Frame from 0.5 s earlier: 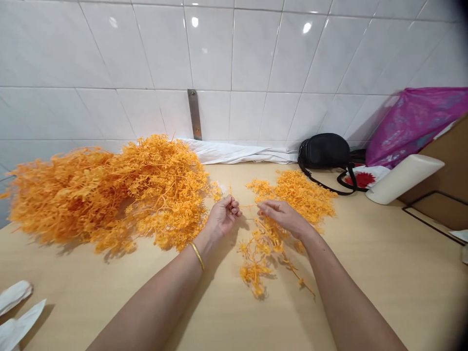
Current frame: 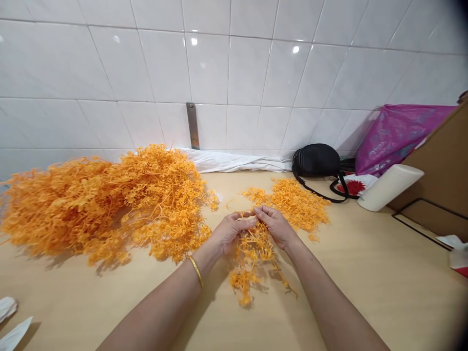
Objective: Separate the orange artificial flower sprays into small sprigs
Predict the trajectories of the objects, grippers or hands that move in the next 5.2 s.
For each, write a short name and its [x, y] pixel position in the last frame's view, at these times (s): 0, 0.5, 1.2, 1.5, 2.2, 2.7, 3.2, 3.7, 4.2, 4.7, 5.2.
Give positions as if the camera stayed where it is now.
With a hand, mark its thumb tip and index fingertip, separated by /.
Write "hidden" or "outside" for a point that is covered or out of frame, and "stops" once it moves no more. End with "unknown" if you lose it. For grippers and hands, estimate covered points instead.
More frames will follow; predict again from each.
orange artificial flower spray: [252, 252] [236, 253] [229, 255] [229, 255] [238, 257] [234, 258] [243, 255] [247, 259] [243, 260] [239, 250] [242, 259]
left hand: [255, 218]/[253, 216] [241, 217]/[240, 216] [237, 209]/[234, 213] [239, 210]/[237, 213] [245, 207]/[240, 214] [233, 207]/[230, 212] [237, 210]/[237, 212] [241, 212]/[245, 216] [252, 216]/[244, 224] [230, 203]/[229, 213] [253, 224]/[251, 226]
right hand: [256, 207]/[255, 215] [265, 207]/[260, 213] [242, 227]/[242, 218] [250, 214]/[251, 220] [257, 205]/[260, 215] [276, 202]/[275, 196] [241, 222]/[234, 217] [243, 222]/[243, 225] [258, 207]/[259, 215] [258, 207]/[255, 209] [253, 212]/[255, 221]

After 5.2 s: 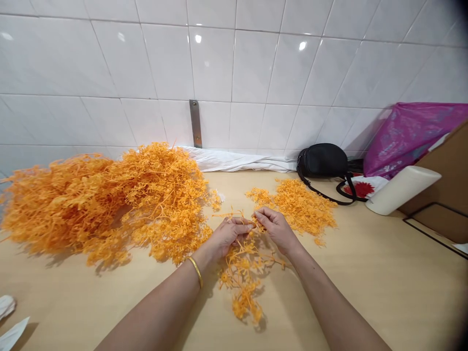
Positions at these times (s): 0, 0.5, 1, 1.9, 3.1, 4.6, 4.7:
left hand: [257, 226]/[254, 228] [251, 224]/[244, 224] [254, 221]/[252, 228] [259, 231]/[253, 238] [235, 209]/[243, 216] [263, 233]/[259, 255] [262, 231]/[258, 252]
right hand: [256, 213]/[259, 223] [256, 223]/[251, 218] [256, 213]/[257, 221] [258, 213]/[259, 222] [266, 210]/[261, 214] [236, 203]/[226, 196] unknown

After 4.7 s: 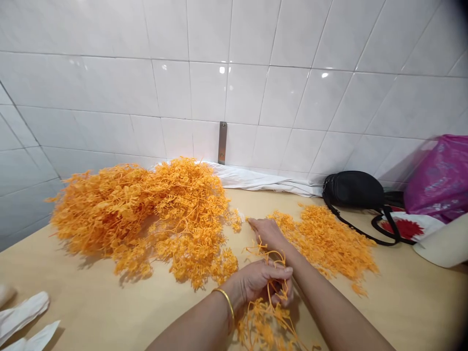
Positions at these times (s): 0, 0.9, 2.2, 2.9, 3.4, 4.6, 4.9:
orange artificial flower spray: [269, 310] [268, 296] [284, 303] [274, 293] [287, 283] [280, 298] [279, 289]
left hand: [294, 267]/[288, 292] [259, 229]/[269, 237] [299, 271]/[290, 272] [287, 261]/[281, 264] [286, 254]/[284, 260] [272, 238]/[278, 243] [269, 236]/[272, 236]

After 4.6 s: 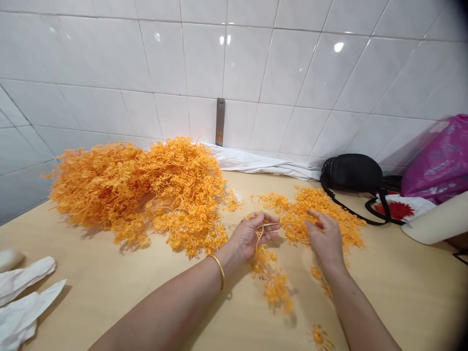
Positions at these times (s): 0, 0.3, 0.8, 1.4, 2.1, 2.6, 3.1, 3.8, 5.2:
orange artificial flower spray: [268, 265] [267, 258] [270, 246] [278, 243] [278, 246] [271, 245] [272, 254] [277, 239] [277, 236]
left hand: [265, 214]/[270, 219] [262, 212]/[265, 213] [255, 201]/[260, 212] [280, 222]/[270, 228] [276, 229]/[274, 224] [276, 234]/[271, 228] [272, 237]/[269, 237] [270, 221]/[267, 224] [276, 231]/[270, 231]
right hand: [309, 221]/[308, 213] [298, 220]/[292, 217] [272, 230]/[268, 229] [282, 224]/[277, 223] [277, 226]/[273, 218] [282, 223]/[281, 228] [274, 229]/[271, 231] [296, 221]/[292, 218] unknown

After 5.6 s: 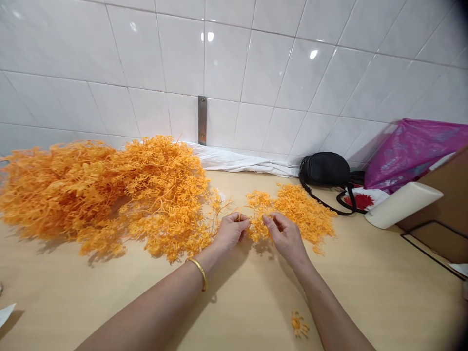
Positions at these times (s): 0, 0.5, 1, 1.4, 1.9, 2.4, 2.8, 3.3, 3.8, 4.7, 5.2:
orange artificial flower spray: [255, 227] [255, 226] [252, 230] [256, 227] [253, 233] [255, 238] [266, 237] [255, 238] [257, 234] [248, 227] [253, 224]
left hand: [252, 222]/[247, 225] [249, 219]/[243, 223] [253, 222]/[247, 228] [253, 222]/[247, 222] [256, 226]/[249, 233] [258, 234]/[255, 240] [269, 232]/[262, 241] [258, 220]/[253, 233] [260, 220]/[253, 234] [249, 217]/[244, 221] [256, 227]/[253, 220]
right hand: [267, 218]/[267, 224] [271, 217]/[267, 219] [287, 210]/[287, 220] [274, 215]/[270, 215] [287, 210]/[287, 217] [256, 224]/[255, 231] [274, 211]/[277, 225] [257, 222]/[259, 231] [267, 214]/[269, 225] [251, 231]/[250, 234] [259, 228]/[257, 227]

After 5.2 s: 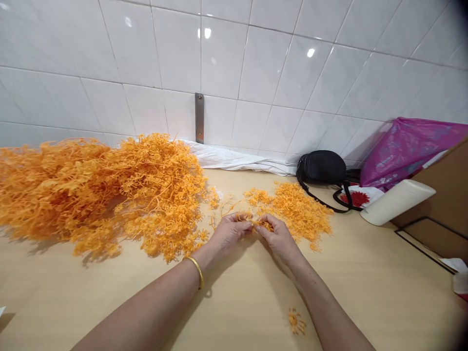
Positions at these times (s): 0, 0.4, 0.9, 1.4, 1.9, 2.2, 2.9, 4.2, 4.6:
orange artificial flower spray: [250, 222] [251, 224] [251, 232] [254, 244] [245, 227] [250, 224] [238, 221] [237, 209] [256, 223]
left hand: [253, 225]/[251, 218] [254, 219]/[250, 225] [257, 227]/[254, 233] [268, 238]/[264, 243] [247, 215]/[244, 214] [251, 217]/[246, 220] [243, 212]/[246, 216] [247, 209]/[244, 217] [268, 229]/[261, 241]
right hand: [257, 226]/[254, 225] [262, 222]/[259, 229] [265, 217]/[263, 217] [280, 207]/[282, 214] [254, 224]/[254, 225] [256, 220]/[257, 228] [285, 217]/[281, 208] [280, 221]/[274, 224] [283, 250]/[281, 226]

